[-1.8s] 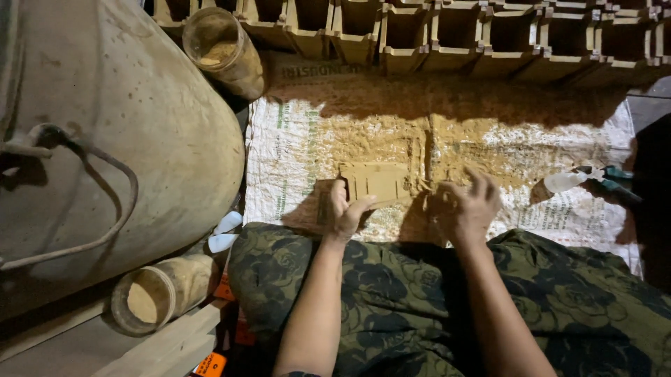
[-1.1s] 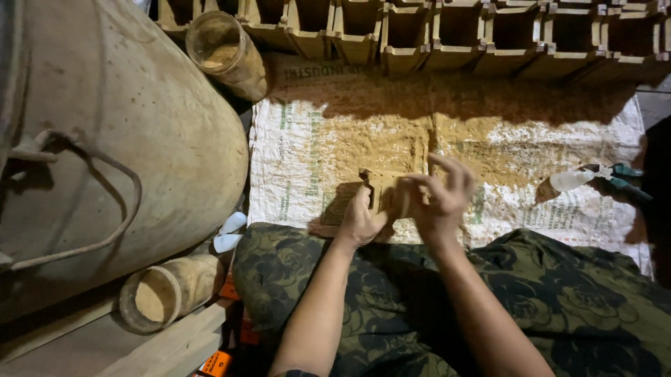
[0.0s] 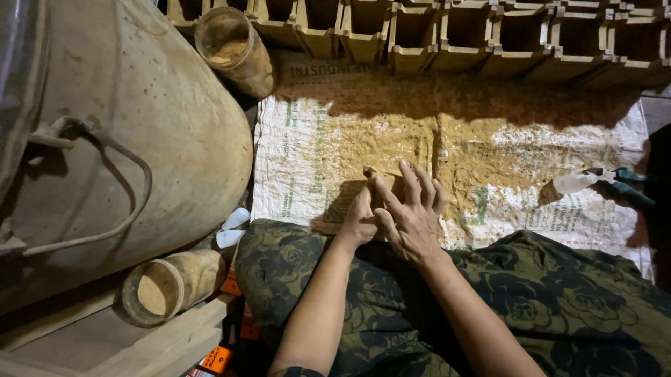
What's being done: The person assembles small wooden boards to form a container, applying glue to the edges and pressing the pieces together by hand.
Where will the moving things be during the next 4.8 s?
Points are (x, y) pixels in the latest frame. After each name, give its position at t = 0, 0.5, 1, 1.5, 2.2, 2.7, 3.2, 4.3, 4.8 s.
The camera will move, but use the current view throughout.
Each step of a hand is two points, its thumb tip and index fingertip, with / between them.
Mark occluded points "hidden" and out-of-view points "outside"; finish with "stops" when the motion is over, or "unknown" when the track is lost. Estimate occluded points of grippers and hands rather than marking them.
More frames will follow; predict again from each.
left hand: (403, 216)/(391, 185) (403, 210)/(395, 191) (403, 210)/(393, 183) (383, 213)/(381, 187) (398, 211)/(385, 189) (396, 210)/(383, 188) (397, 209)/(385, 188) (392, 210)/(383, 191) (391, 207)/(384, 181)
right hand: (374, 210)/(376, 180) (373, 212)/(368, 184) (389, 205)/(389, 177) (387, 207)/(382, 191) (403, 188)/(410, 171) (417, 170)/(420, 159) (416, 186)/(429, 165) (409, 166)/(416, 153) (382, 201)/(384, 176)

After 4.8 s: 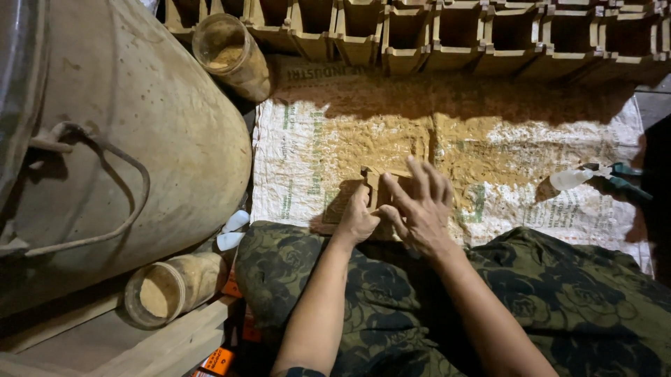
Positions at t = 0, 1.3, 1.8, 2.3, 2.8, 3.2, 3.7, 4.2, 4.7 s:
left hand: (391, 209)/(384, 182) (394, 211)/(381, 198) stops
right hand: (381, 203)/(383, 177) (425, 173)/(420, 163) (421, 197)/(429, 194) (411, 185)/(421, 180) (404, 176)/(412, 164) (434, 186)/(434, 185) (441, 183)/(444, 183) (410, 190)/(420, 172) (421, 195)/(427, 194)

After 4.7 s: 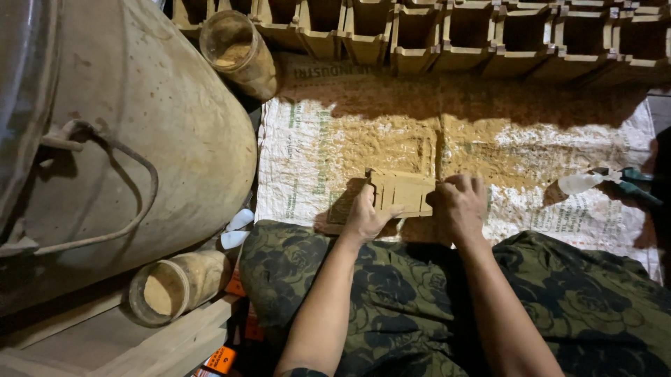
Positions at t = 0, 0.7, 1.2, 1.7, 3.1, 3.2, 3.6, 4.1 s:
small slotted wooden container: (401, 194) (399, 193) (400, 193) (399, 192) (396, 196) (399, 199) (402, 214) (389, 218)
small white glue bottle: (578, 183) (578, 183) (578, 183) (578, 183) (578, 183) (572, 179) (541, 195) (385, 240)
left hand: (400, 212)/(383, 201) (405, 207)/(387, 197) (406, 211)/(388, 200) (400, 210)/(385, 197) (396, 204)/(361, 186) (392, 207)/(362, 192) (365, 217)/(366, 203) (352, 213)/(375, 205)
right hand: (427, 196)/(433, 195) (411, 183)/(419, 166) (424, 179)/(424, 167) (404, 188)/(410, 166) (566, 185)/(597, 188) (554, 175)/(594, 177) (530, 185)/(537, 182) (399, 234)/(406, 221)

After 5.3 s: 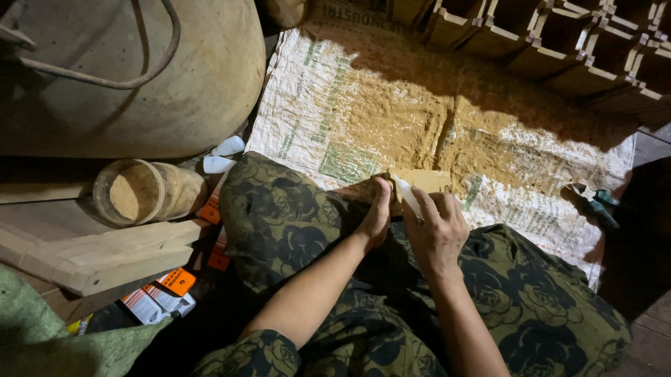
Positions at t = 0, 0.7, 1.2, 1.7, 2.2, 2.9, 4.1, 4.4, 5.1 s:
small white glue bottle: (410, 198) (408, 198) (408, 199) (417, 200) (427, 199) (436, 197) (454, 198) (455, 198) (555, 181)
right hand: (411, 200)/(415, 191) (409, 200)/(412, 193) (409, 201)/(412, 193) (416, 202)/(419, 195) (425, 200)/(430, 193) (435, 202)/(440, 194) (450, 200)/(456, 194) (450, 200)/(459, 194) (542, 185)/(550, 189)

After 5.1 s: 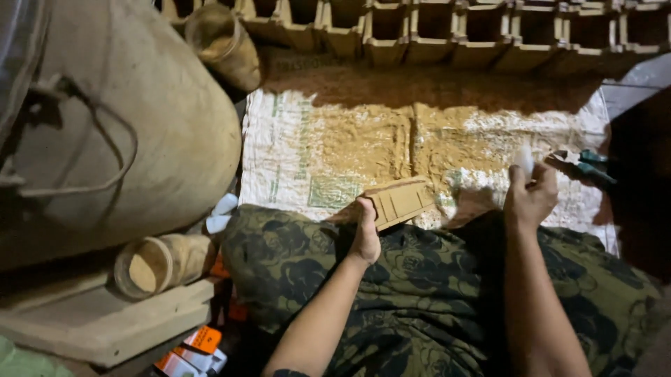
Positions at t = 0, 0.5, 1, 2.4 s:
small slotted wooden container: (398, 202) (401, 197) (371, 168) (392, 185)
small white glue bottle: (524, 162) (549, 170) (542, 172) (549, 163)
left hand: (360, 199)/(384, 183) (376, 201)/(377, 184) (382, 190)/(364, 154) (328, 179)/(345, 197)
right hand: (518, 168)/(528, 170) (537, 174)/(555, 174) (535, 184)/(557, 166) (410, 202)/(420, 194)

